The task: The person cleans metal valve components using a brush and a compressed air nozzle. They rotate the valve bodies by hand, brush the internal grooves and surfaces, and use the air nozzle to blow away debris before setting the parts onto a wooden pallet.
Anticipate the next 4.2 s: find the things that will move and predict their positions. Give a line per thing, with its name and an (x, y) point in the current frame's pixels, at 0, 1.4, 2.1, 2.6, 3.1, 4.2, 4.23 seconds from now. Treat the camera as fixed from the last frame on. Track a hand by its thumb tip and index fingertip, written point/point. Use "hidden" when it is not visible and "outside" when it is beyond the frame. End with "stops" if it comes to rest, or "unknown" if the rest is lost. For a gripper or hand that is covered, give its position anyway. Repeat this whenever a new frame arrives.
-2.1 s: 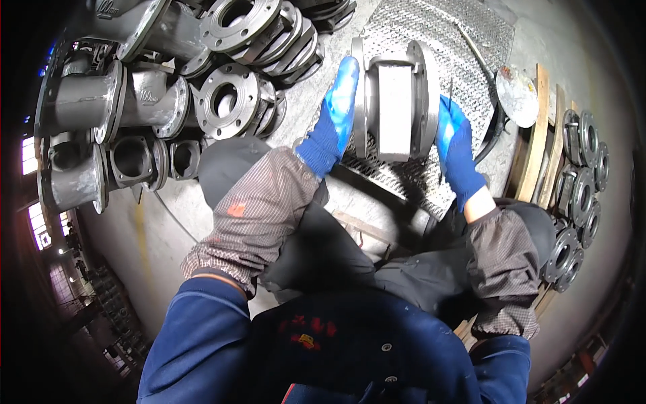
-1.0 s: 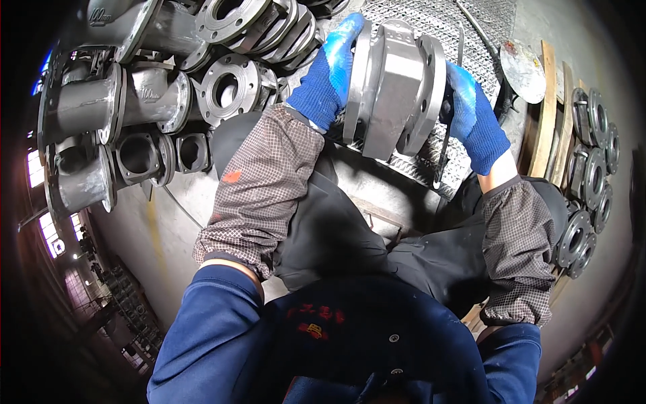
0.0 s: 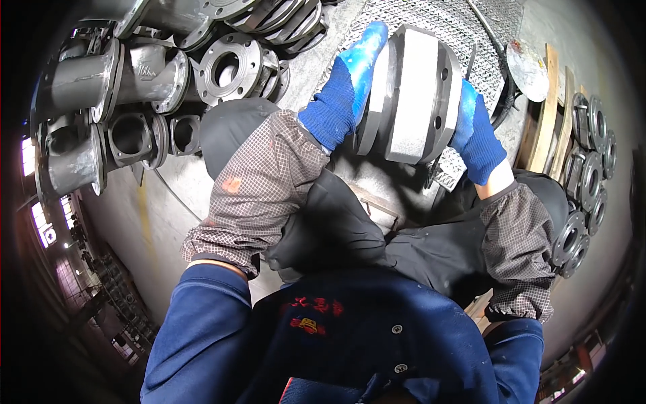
flanged metal valve body: (409, 94) (402, 80) (385, 66) (361, 55) (414, 96) (372, 87) (367, 85)
flat metal hand file: (454, 116) (440, 117) (431, 95) (416, 83) (513, 94) (438, 123) (434, 122)
left hand: (377, 27)/(387, 34) (394, 29)/(376, 14) (357, 7)/(365, 7) outside/(349, 5) (453, 93)/(410, 34) (334, 60)/(333, 63) (337, 55)/(334, 62)
right hand: (433, 101)/(437, 83) (423, 81)/(424, 67) (406, 79)/(411, 55) (416, 43)/(398, 55) (509, 62)/(493, 57) (430, 87)/(424, 101) (423, 84)/(418, 99)

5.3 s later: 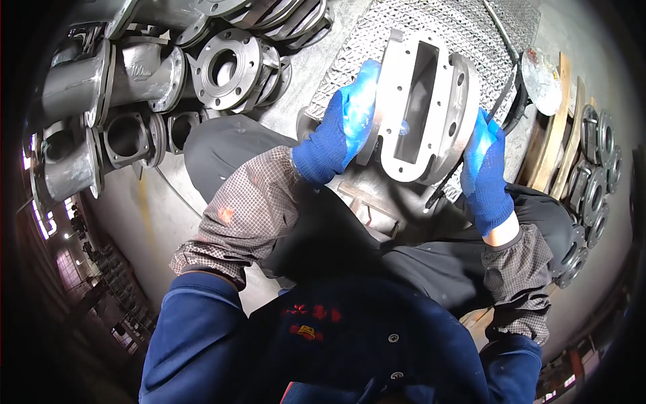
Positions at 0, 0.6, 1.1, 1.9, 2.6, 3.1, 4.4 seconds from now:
flanged metal valve body: (419, 106) (434, 80) (418, 84) (412, 103) (420, 104) (414, 116) (396, 78)
flat metal hand file: (476, 136) (486, 108) (476, 111) (468, 125) (465, 135) (458, 158) (447, 110)
left hand: (401, 104)/(391, 79) (402, 5)/(428, 16) (376, 25)/(394, 20) (374, 54)/(389, 39) (361, 63)/(388, 69) (387, 72)/(393, 65) (340, 23)/(352, 19)
right hand: (471, 110)/(454, 104) (466, 85)/(467, 71) (479, 73)/(455, 72) (462, 105)/(454, 88) (477, 120)/(464, 97) (439, 131)/(444, 107) (449, 72)/(424, 81)

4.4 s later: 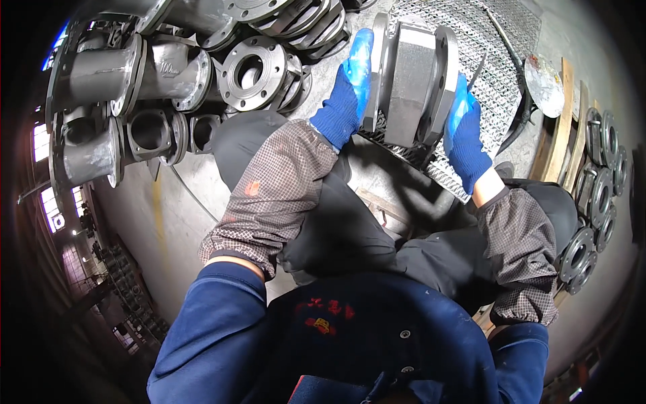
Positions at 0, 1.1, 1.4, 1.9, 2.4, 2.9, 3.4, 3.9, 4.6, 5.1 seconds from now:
flanged metal valve body: (411, 85) (440, 87) (446, 81) (443, 63) (454, 76) (446, 106) (434, 112) (430, 115) (412, 113) (405, 120)
flat metal hand file: (457, 113) (487, 115) (491, 107) (488, 95) (494, 123) (539, 150) (513, 135) (507, 122) (496, 105) (468, 147)
left hand: (361, 32)/(370, 30) (379, 5)/outside (425, 14)/(429, 9) (429, 17)/(433, 4) (473, 41)/(446, 9) (485, 158)/(499, 111) (389, 59)/(382, 47) (384, 96)/(381, 104) (358, 93)/(368, 95) (400, 95)/(390, 71)
right hand: (458, 77)/(436, 87) (495, 78)/(474, 72) (482, 74)/(479, 64) (481, 63)/(475, 58) (502, 88)/(483, 85) (547, 117)/(522, 114) (506, 116)/(494, 122) (488, 91)/(487, 89) (477, 83)/(476, 89) (464, 112)/(456, 123)

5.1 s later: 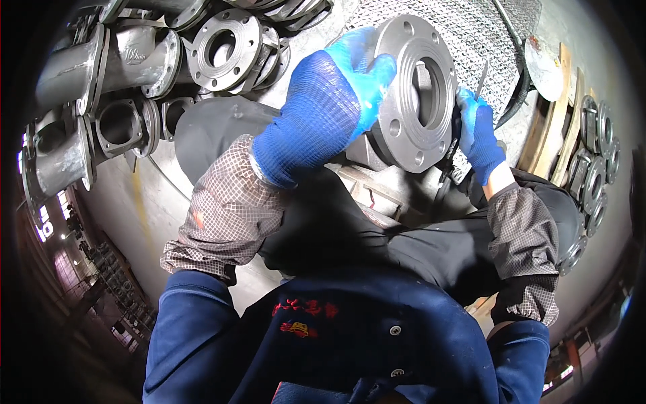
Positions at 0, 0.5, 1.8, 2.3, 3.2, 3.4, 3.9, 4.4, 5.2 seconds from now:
flanged metal valve body: (399, 96) (405, 99) (401, 90) (395, 91) (412, 77) (404, 79) (505, 86) (505, 86) (477, 41)
flat metal hand file: (464, 126) (464, 133) (465, 131) (462, 130) (494, 30) (478, 37) (541, 137) (486, 161) (499, 93)
pen-shaped air tool with black hose: (512, 32) (512, 32) (512, 32) (512, 32) (500, 21) (486, 40) (557, 121) (497, 139) (508, 109)
left hand: (398, 68)/(384, 41) (414, 79)/(392, 45) (418, 123)/(444, 99) (413, 110)/(428, 86) (368, 113)/(374, 72) (386, 150)/(418, 114) (517, 93)/(508, 90) (491, 135)/(487, 127) (449, 81)/(478, 36)
right hand: (461, 89)/(451, 99) (460, 99)/(450, 109) (459, 102)/(452, 102) (457, 99)/(446, 102) (490, 26)/(496, 31) (479, 37)/(485, 39) (527, 124)/(530, 115) (467, 153)/(478, 154) (503, 74)/(490, 72)

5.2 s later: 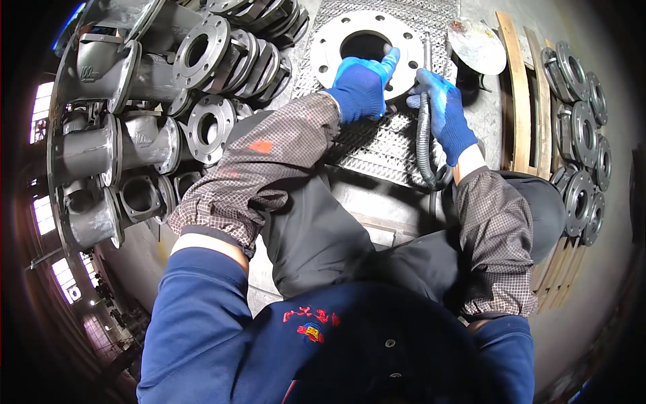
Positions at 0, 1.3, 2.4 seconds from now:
flanged metal valve body: (367, 59) (292, 138) (286, 142)
flat metal hand file: (428, 91) (467, 97) (463, 124)
pen-shaped air tool with black hose: (424, 101) (258, 150) (270, 156)
left hand: (380, 103)/(389, 51) (368, 145)/(340, 83) (366, 152)/(337, 87)
right hand: (421, 72)/(414, 76) (455, 102)/(408, 87) (454, 130)/(418, 111)

